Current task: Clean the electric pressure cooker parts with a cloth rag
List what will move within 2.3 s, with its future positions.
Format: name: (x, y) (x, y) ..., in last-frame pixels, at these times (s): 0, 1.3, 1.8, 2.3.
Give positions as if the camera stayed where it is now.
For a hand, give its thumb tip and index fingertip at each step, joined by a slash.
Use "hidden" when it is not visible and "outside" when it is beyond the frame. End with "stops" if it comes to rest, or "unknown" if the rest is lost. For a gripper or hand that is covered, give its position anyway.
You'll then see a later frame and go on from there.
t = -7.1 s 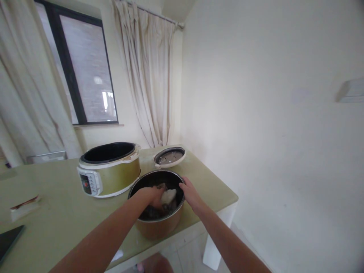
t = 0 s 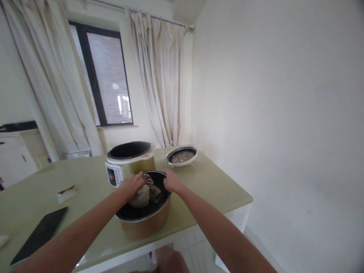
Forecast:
copper-colored inner pot with black interior: (144, 206) (146, 206) (149, 204) (156, 205)
white patterned cloth rag: (144, 193) (145, 198) (150, 202) (152, 207)
left hand: (135, 186)/(144, 184) (144, 185)/(149, 188) (147, 181)/(150, 179) (135, 183)/(144, 173)
right hand: (164, 181)/(160, 176) (168, 180)/(165, 177) (157, 180)/(158, 175) (148, 216)/(141, 217)

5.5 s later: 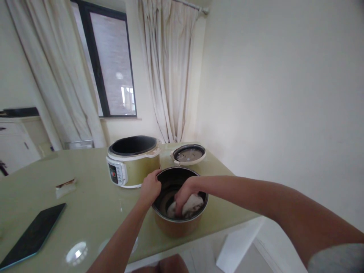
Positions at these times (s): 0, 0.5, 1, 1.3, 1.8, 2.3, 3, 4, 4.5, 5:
white patterned cloth rag: hidden (185, 208) (190, 204) (193, 202) (189, 199) (173, 205) (179, 192) hidden hidden (174, 210)
left hand: (155, 179)/(161, 171) (158, 174)/(162, 170) (158, 178)/(164, 171) (158, 179)/(165, 171) (157, 180)/(163, 171) (160, 174)/(163, 171) (161, 175)/(165, 173) (164, 174)/(165, 180) (165, 172)/(165, 181) (165, 171)/(166, 180)

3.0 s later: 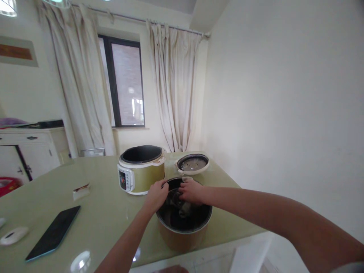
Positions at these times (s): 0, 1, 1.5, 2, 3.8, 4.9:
copper-colored inner pot with black interior: (184, 214) (184, 218) (184, 216) (185, 217) (186, 211) (173, 210)
white patterned cloth rag: (182, 202) hidden hidden (177, 218) (163, 194) (170, 216)
left hand: (165, 184)/(169, 182) (168, 183)/(169, 189) (169, 180)/(169, 190) (169, 179)/(170, 189) (165, 197)/(161, 178) (169, 229)/(173, 209)

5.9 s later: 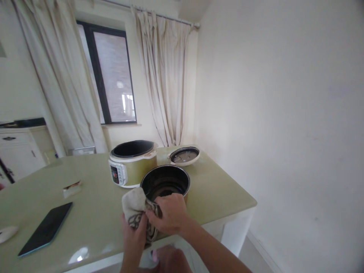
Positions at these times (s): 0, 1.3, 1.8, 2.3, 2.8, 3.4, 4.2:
copper-colored inner pot with black interior: (166, 193) (175, 189) (171, 190) (174, 190) (170, 188) (166, 192) (166, 190)
white patterned cloth rag: (140, 212) (146, 197) (145, 200) (142, 194) (143, 200) (139, 204) (139, 203)
left hand: (145, 213)/(135, 207) (148, 193)/(147, 184) (146, 193)/(144, 186) (146, 197)/(146, 188) (142, 192)/(140, 186) (135, 194)/(136, 188) (135, 195)/(135, 187)
right hand: (147, 213)/(159, 210) (158, 201)/(162, 195) (167, 203)/(177, 200) (144, 197)/(150, 194) (168, 195)/(172, 197) (155, 207)/(168, 204) (150, 213)/(164, 203)

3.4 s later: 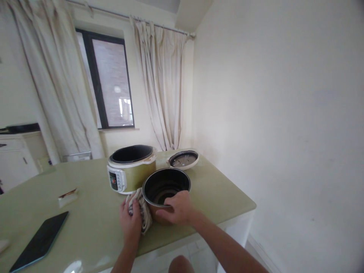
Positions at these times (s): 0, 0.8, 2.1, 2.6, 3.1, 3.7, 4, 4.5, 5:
white patterned cloth rag: (139, 209) (139, 208) (140, 203) (142, 207) (140, 202) (142, 206) (138, 200) (142, 207) (140, 200)
left hand: (135, 199)/(135, 193) (135, 200)/(135, 192) (141, 201)/(141, 193) (140, 202)/(140, 194) (142, 205)/(143, 196) (138, 201)/(138, 193) (140, 203)/(140, 195) (139, 201)/(139, 193) (144, 207)/(144, 197)
right hand: (156, 212)/(168, 209) (151, 218)/(165, 207) (142, 217)/(155, 201) (164, 209)/(173, 205) (136, 209)/(152, 205) (158, 206)/(170, 203) (135, 212)/(149, 205) (167, 213)/(178, 207) (137, 207)/(149, 202)

